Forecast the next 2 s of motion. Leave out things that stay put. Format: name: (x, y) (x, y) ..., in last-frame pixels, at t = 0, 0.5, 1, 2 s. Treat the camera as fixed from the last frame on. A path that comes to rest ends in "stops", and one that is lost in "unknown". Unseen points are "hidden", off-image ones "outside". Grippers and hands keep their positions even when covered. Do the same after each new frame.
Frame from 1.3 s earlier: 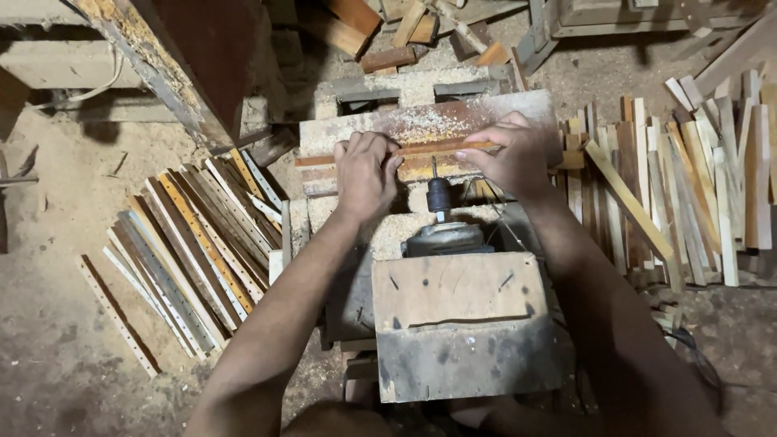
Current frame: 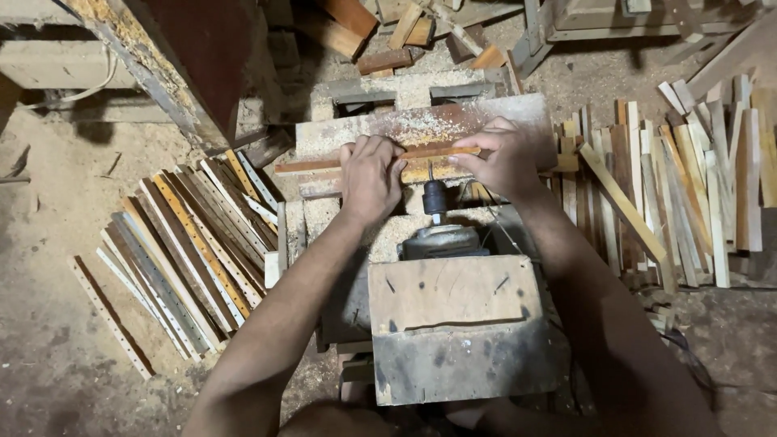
thin orange-brown wooden strip: (379, 158) (361, 155) (359, 156) (343, 157)

